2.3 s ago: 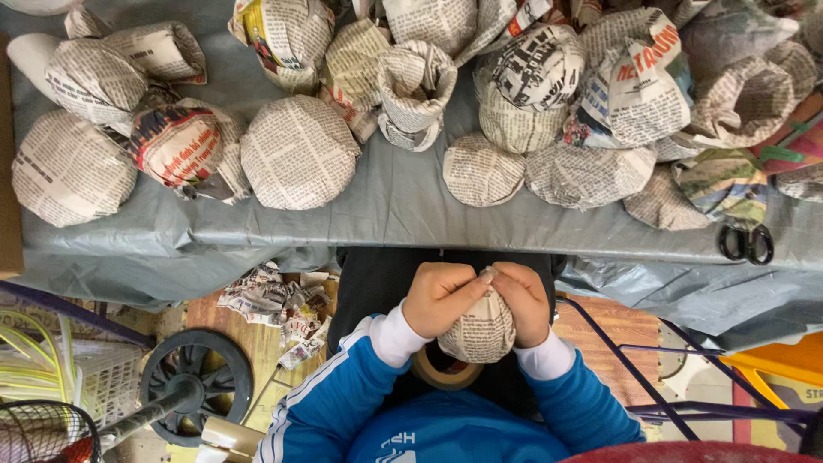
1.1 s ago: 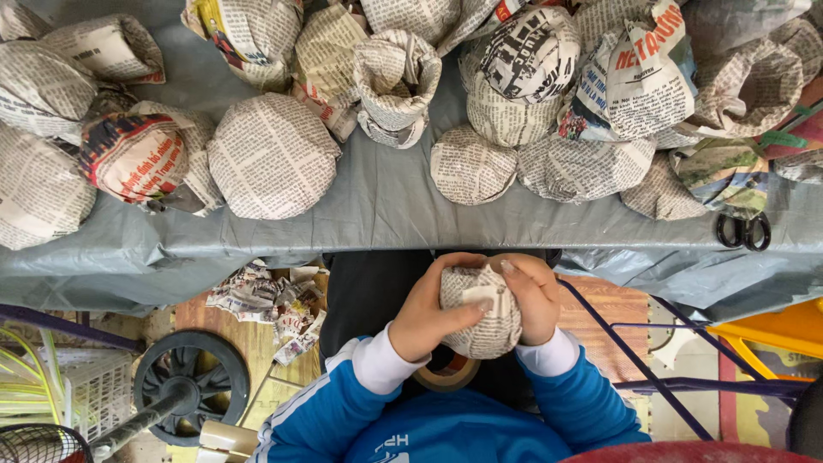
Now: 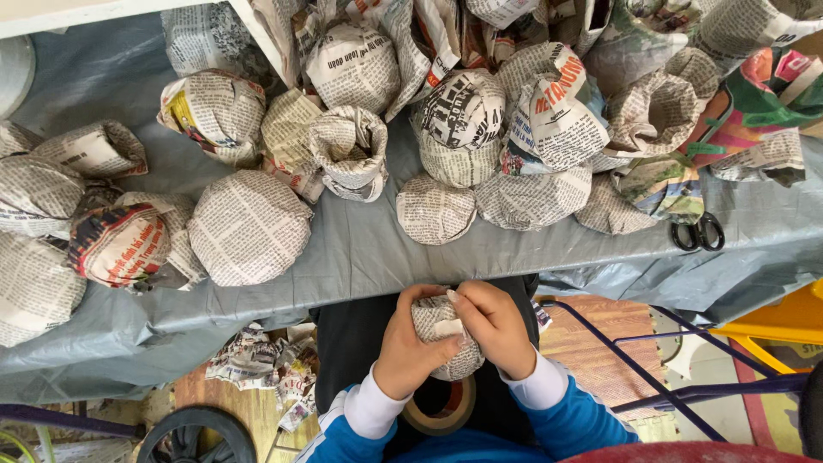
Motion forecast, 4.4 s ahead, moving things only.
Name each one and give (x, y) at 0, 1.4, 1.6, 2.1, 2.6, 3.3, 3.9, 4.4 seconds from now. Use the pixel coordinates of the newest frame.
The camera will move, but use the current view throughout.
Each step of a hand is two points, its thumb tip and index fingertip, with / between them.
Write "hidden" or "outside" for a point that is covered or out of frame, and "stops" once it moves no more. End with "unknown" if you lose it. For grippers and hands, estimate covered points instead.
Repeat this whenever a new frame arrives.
small newspaper-wrapped bundle: (446, 337) (370, 261) (364, 245) (356, 245) (359, 221) (351, 226) stops
crumpled loose newspaper sheets: (508, 26) hidden hidden hidden hidden outside outside outside
left hand: (463, 340)/(438, 289) (398, 284)/(365, 228) (403, 276)/(355, 216) (398, 265)/(335, 220) (409, 236)/(326, 209) (347, 267)/(325, 244) (346, 298)/(327, 264) (346, 305)/(334, 275)
right hand: (456, 300)/(460, 308) (398, 214)/(395, 202) (417, 225)/(419, 181) (376, 265)/(379, 205) (434, 270)/(437, 244) outside (499, 62)/(488, 27) (524, 70)/(524, 26)

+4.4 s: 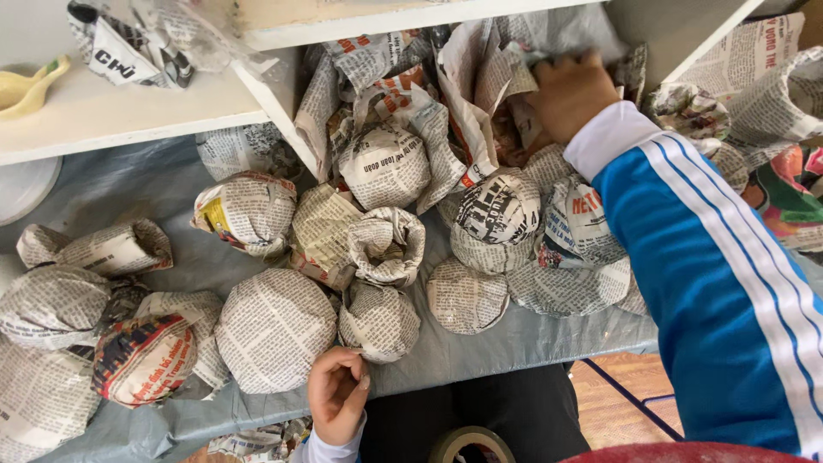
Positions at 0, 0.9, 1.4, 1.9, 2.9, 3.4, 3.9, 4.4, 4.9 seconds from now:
crumpled loose newspaper sheets: (527, 64) (533, 68) (505, 80) (508, 96) (489, 113) (490, 101) (492, 89) (479, 62) (540, 70)
left hand: (366, 385)/(354, 354) (369, 381)/(358, 350) (372, 380)/(362, 349) (380, 383)/(369, 352) (384, 387)/(377, 362) (386, 385)/(382, 360) (386, 384)/(381, 358) (377, 381)/(372, 354) (379, 383)/(376, 359)
right hand: (535, 143)/(532, 103) (580, 40)/(551, 19) (486, 43)/(519, 9) (534, 48)/(526, 38) (474, 72)/(474, 64) unknown

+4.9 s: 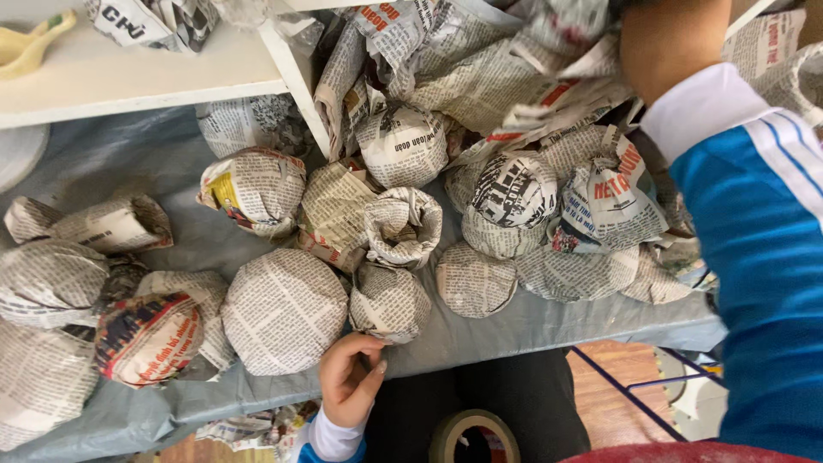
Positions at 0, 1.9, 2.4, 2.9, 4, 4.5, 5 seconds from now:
newspaper sheet with red stripe and portrait: hidden hidden (506, 72) (553, 232) (512, 328) (470, 323) (476, 334)
crumpled loose newspaper sheets: (547, 58) hidden (594, 98) stops
yellow ceramic spoon: (26, 49) hidden hidden hidden hidden hidden (42, 42)
left hand: (380, 367)/(378, 344) (358, 355)/(356, 337) (502, 172)/(454, 97) (457, 288)/(463, 260) (419, 373)/(402, 323) (244, 288)/(231, 264) (114, 19)/(78, 11)

